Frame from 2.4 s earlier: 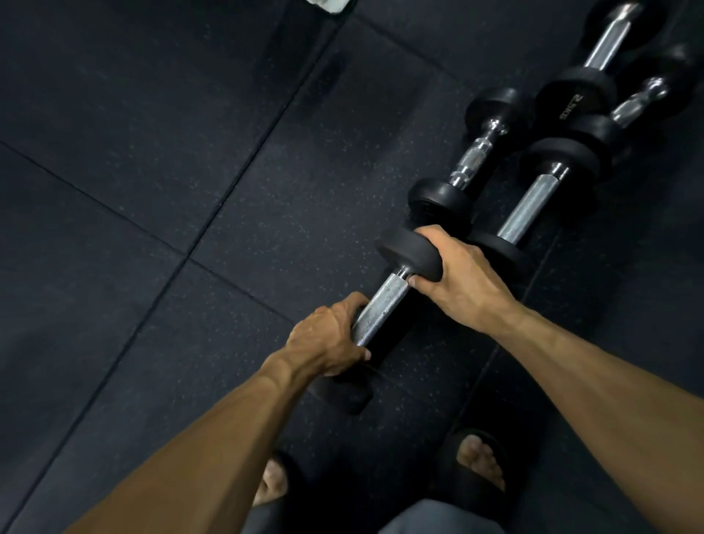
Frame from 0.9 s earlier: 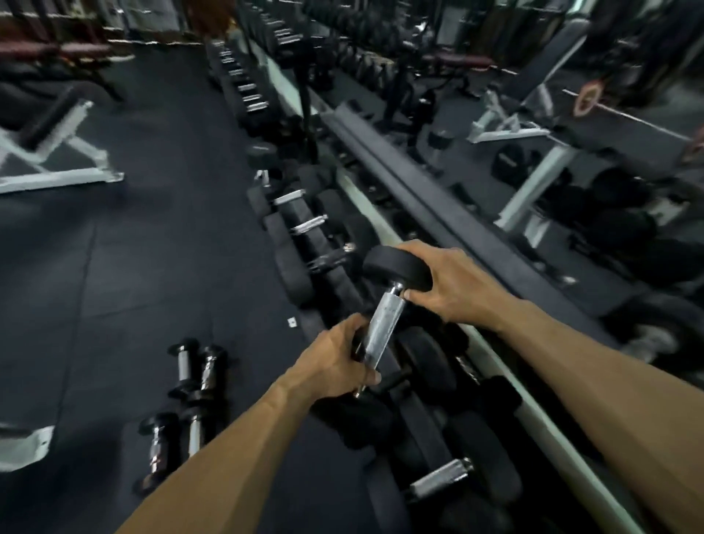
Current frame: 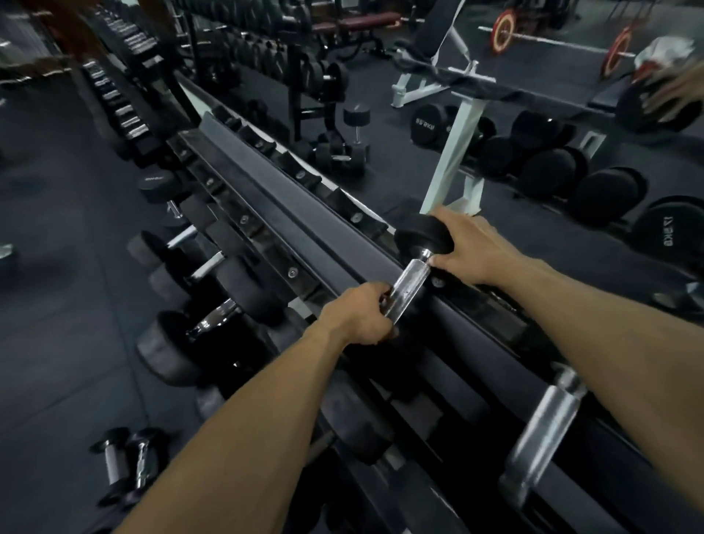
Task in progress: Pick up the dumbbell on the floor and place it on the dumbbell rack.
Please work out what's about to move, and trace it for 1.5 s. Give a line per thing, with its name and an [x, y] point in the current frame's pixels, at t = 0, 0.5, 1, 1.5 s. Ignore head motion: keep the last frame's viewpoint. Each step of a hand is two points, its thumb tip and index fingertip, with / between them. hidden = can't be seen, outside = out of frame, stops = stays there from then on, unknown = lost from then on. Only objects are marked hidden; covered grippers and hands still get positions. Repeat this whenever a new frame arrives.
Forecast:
larger black dumbbell with straight chrome handle: [404, 293] [402, 287] [392, 291] [351, 292]
left hand: [396, 333]/[396, 299] [394, 330]/[396, 301] [396, 303]/[382, 294] [176, 376]/[181, 354]
right hand: [430, 259]/[422, 223] [426, 257]/[420, 222] [415, 256]/[416, 208] [177, 313]/[185, 258]

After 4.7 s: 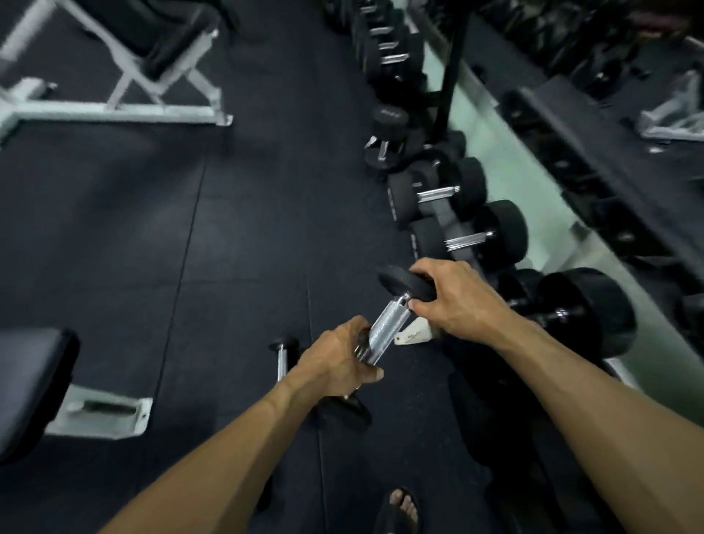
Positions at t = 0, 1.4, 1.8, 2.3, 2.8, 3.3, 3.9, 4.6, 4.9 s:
small black dumbbell with straight chrome handle: [384, 333] outside outside outside stops
small black dumbbell with contoured chrome handle: [253, 461] [253, 461] [253, 461] [253, 461] [253, 461] [253, 461] [257, 460] [272, 407] [319, 334]
left hand: [382, 371]/[369, 343] outside outside [637, 265]/[611, 252] [339, 338]/[328, 319] [239, 438]/[231, 424] [258, 480]/[249, 461] [268, 431]/[264, 407] [319, 361]/[313, 334]
right hand: [408, 302]/[405, 284] outside outside [671, 214]/[666, 185] [351, 286]/[348, 259] [254, 403]/[253, 379] [249, 446]/[248, 423] [269, 389]/[269, 367] [322, 313]/[322, 290]

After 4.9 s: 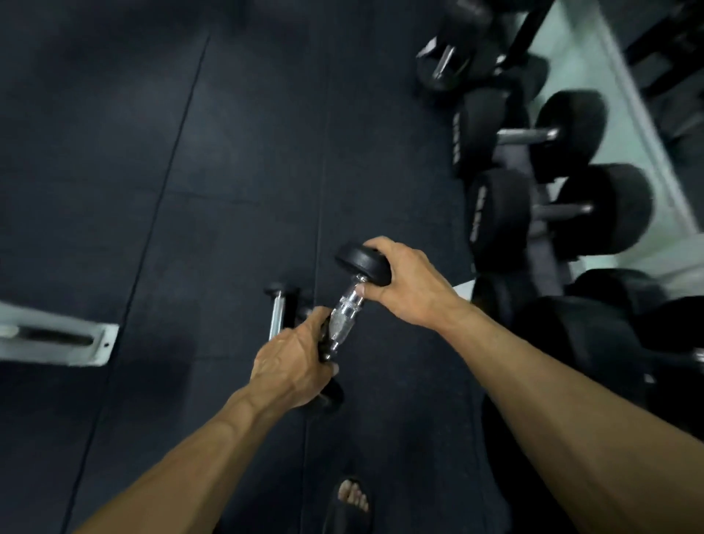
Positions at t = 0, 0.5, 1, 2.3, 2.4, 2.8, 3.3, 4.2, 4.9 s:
small black dumbbell with contoured chrome handle: [343, 318] [596, 173] outside outside outside outside stops
small black dumbbell with contoured chrome handle: [302, 342] [302, 342] [302, 342] [302, 342] [302, 342] [302, 342] [302, 342] [304, 335] [333, 341]
left hand: [337, 358]/[334, 317] [554, 250]/[547, 194] outside outside outside outside [559, 181]/[529, 163] [312, 347]/[299, 330] [335, 357]/[329, 346]
right hand: [354, 290]/[357, 254] [617, 133]/[625, 84] outside outside outside outside [592, 131]/[605, 101] [308, 328]/[312, 301] [336, 326]/[330, 310]

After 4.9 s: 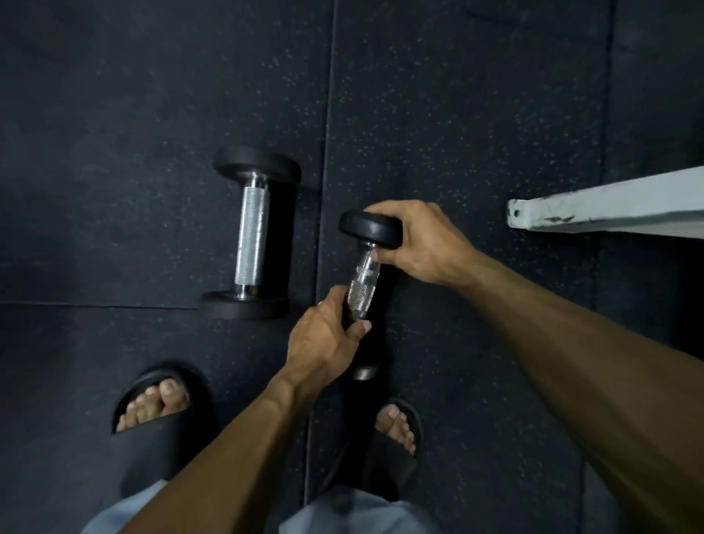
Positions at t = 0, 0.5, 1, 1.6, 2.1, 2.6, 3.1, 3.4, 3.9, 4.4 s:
small black dumbbell with contoured chrome handle: [363, 286] [452, 267] hidden hidden hidden hidden hidden hidden hidden hidden
left hand: [367, 321]/[354, 295] [443, 333]/[429, 280] unknown
right hand: [372, 258]/[360, 221] [473, 210]/[465, 134] unknown

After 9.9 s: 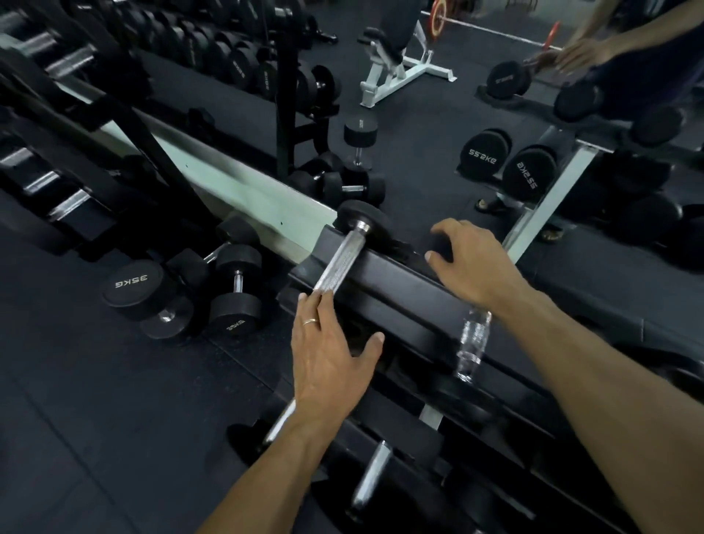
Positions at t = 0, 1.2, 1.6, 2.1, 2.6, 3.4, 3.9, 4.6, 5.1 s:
small black dumbbell with contoured chrome handle: [662, 462] [662, 462] [662, 462] [688, 458] [659, 438] [654, 438] [648, 432] stops
left hand: [382, 331]/[329, 286] [497, 416]/[420, 347] [498, 422]/[424, 355] outside/[587, 441] outside/[598, 455] outside/[585, 443] outside outside outside
right hand: [429, 252]/[433, 227] [505, 298]/[513, 277] [524, 327]/[539, 288] [695, 390]/[691, 347] [690, 389]/[675, 357] [693, 406]/[688, 353] outside outside outside

